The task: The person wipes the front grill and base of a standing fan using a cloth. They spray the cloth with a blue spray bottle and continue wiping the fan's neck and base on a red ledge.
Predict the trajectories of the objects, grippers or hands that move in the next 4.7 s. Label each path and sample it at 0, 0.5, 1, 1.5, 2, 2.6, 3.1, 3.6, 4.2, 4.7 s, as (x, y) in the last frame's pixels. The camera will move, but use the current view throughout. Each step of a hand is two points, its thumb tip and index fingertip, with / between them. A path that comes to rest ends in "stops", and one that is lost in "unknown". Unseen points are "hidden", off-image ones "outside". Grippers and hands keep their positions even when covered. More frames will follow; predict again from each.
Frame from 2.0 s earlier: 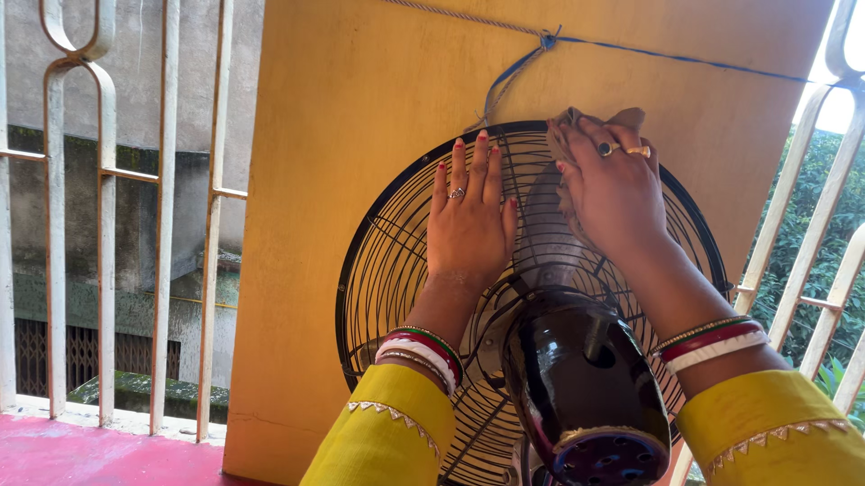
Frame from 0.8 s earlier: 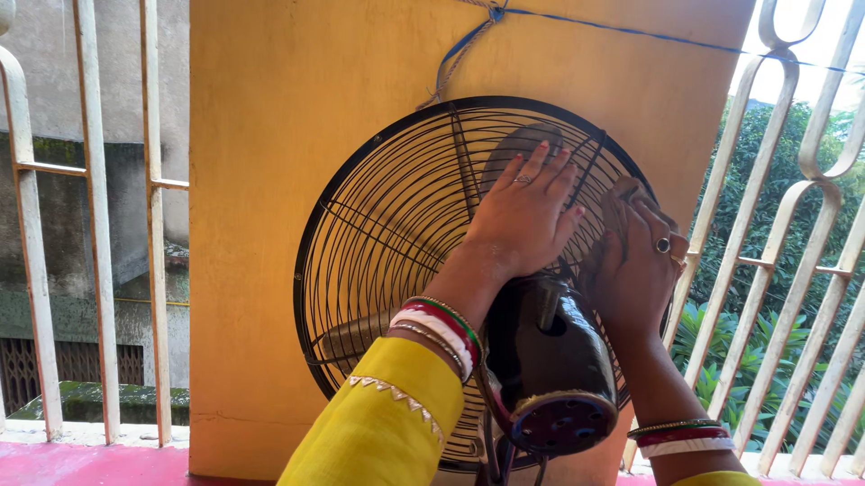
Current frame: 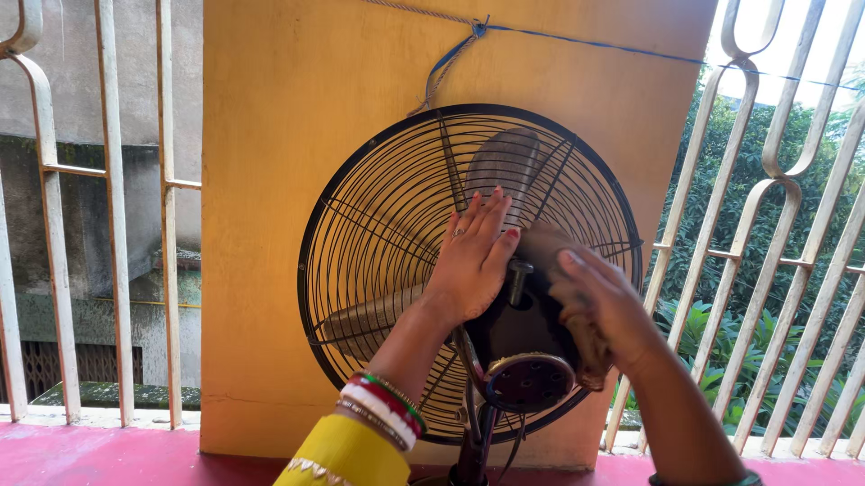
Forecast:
brown cloth: (568, 297) (535, 346) (545, 341) (547, 396) (542, 407) (535, 428) (527, 466) outside outside outside
left hand: (511, 233)/(503, 196) (496, 282)/(498, 242) (491, 302)/(497, 257) (493, 355)/(488, 283) (498, 399)/(481, 308) (496, 457)/(463, 366) outside/(466, 447) outside outside outside
right hand: (568, 256)/(552, 248) (529, 381)/(542, 332) (500, 379)/(513, 343) (486, 434)/(487, 403) (479, 447)/(482, 414) (476, 473)/(482, 428) outside/(481, 472) outside outside outside

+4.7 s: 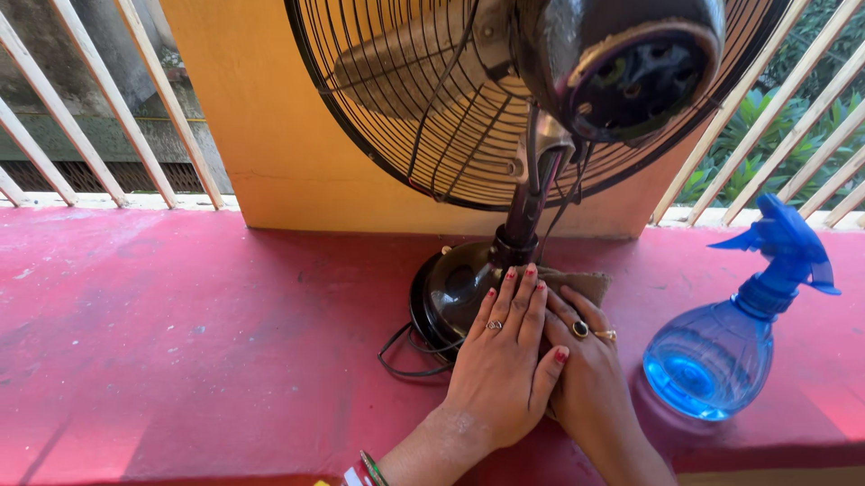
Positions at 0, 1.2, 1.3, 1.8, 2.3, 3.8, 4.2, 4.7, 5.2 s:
brown cloth: (574, 294) (559, 349) (560, 345) (537, 314) (542, 310) (549, 295) (556, 298) (571, 318) (551, 309)
black power cord: (395, 356) (389, 339) (382, 329) (377, 324) stops
left hand: (559, 350)/(534, 283) (495, 345)/(513, 313) (473, 326)/(482, 301) (482, 323)/(482, 287) (487, 321)/(492, 282) (496, 339)/(499, 282) (497, 346)/(494, 287) (515, 346)/(489, 292) (519, 338)/(481, 289)
right hand: (537, 351)/(534, 300) (545, 342)/(550, 296) (545, 339)/(552, 293) (512, 365)/(504, 311) (507, 361)/(511, 307) (508, 340)/(508, 283) (512, 345)/(509, 289) (539, 320)/(546, 272) (516, 348)/(509, 294)

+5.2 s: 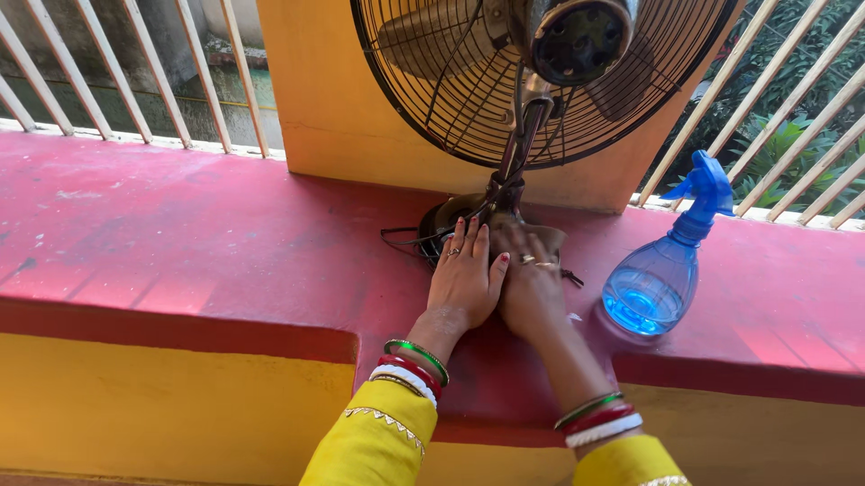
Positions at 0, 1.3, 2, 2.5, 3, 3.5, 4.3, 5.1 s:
brown cloth: (530, 243) (494, 230) (474, 224) (473, 215) (506, 215) (537, 251) (531, 245) (502, 235)
left hand: (503, 256)/(480, 225) (468, 222)/(455, 210) (448, 225)/(438, 210) (454, 225)/(440, 207) (489, 239)/(466, 217) (517, 254)/(491, 223) (508, 236)/(484, 214) (463, 220)/(454, 209)
right hand: (502, 271)/(500, 230) (466, 290)/(455, 256) (441, 268)/(441, 233) (436, 246)/(436, 222) (477, 252)/(487, 213) (540, 224)/(540, 215) (526, 223)/(526, 212) (458, 279)/(453, 247)

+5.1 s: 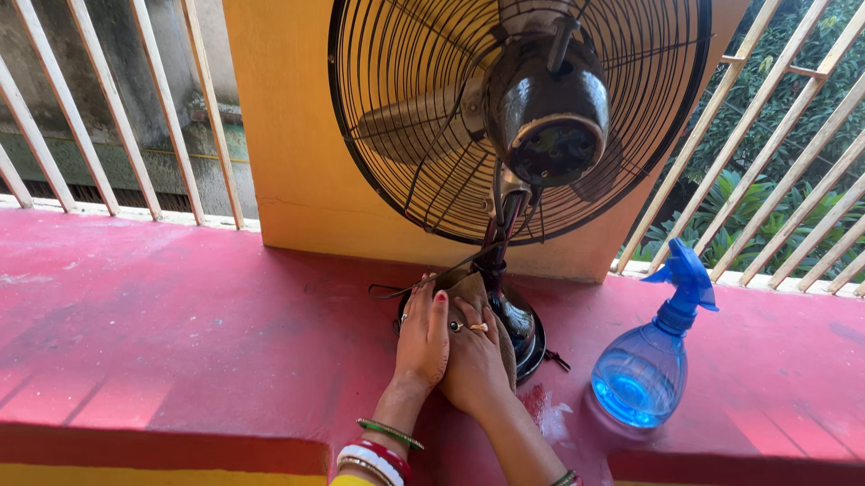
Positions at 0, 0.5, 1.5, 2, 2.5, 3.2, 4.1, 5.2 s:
brown cloth: (480, 308) (514, 338) (501, 310) (491, 297) (454, 293) (476, 305) (514, 344) (493, 285)
left hand: (439, 296)/(429, 279) (466, 308)/(447, 289) (469, 305)/(450, 289) (455, 293)/(452, 274) (427, 289)/(436, 274) (451, 301)/(445, 286) (469, 310)/(452, 293) (461, 309)/(453, 289)
right hand: (435, 358)/(429, 321) (519, 306)/(524, 292) (526, 278)/(527, 275) (468, 338)/(461, 307) (422, 352)/(416, 315) (445, 371)/(439, 334) (517, 315)/(517, 297) (475, 304)/(470, 284)

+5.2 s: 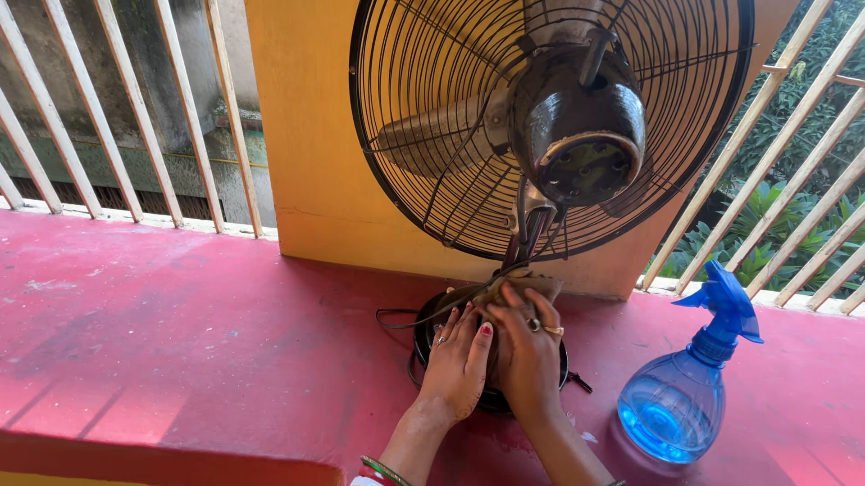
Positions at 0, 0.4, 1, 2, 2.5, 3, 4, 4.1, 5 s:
brown cloth: (519, 304) (510, 308) (544, 353) (548, 352) (547, 343) (493, 324) (481, 295) (477, 292) (540, 355)
left hand: (483, 328)/(475, 305) (508, 348)/(467, 310) (522, 370)/(470, 318) (515, 355)/(471, 318) (507, 342)/(472, 316) (474, 322)/(450, 296) (470, 320)/(446, 298) (472, 325)/(451, 297) (507, 337)/(472, 312)
right hand: (499, 323)/(494, 302) (482, 352)/(478, 311) (538, 363)/(534, 321) (543, 312)/(539, 295) (528, 351)/(532, 315) (461, 369)/(453, 336) (440, 312)/(438, 280) (441, 326)/(438, 289) (533, 364)/(540, 326)

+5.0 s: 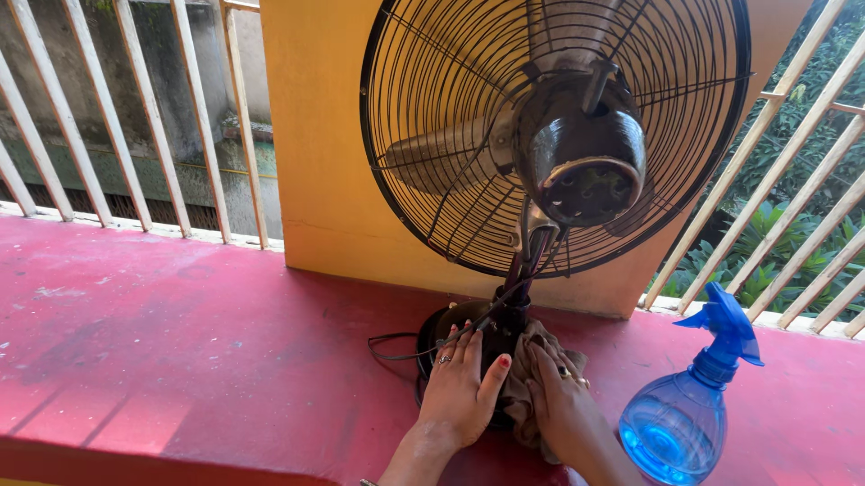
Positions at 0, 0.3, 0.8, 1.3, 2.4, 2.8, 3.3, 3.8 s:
brown cloth: (538, 375) (537, 363) (532, 369) stops
right hand: (531, 384)/(538, 346) (537, 335)/(532, 314) (527, 376)/(533, 339) (527, 393)/(521, 346) (520, 385)/(505, 351) (528, 390)/(508, 356) (530, 375)/(519, 346) (530, 370)/(521, 340)

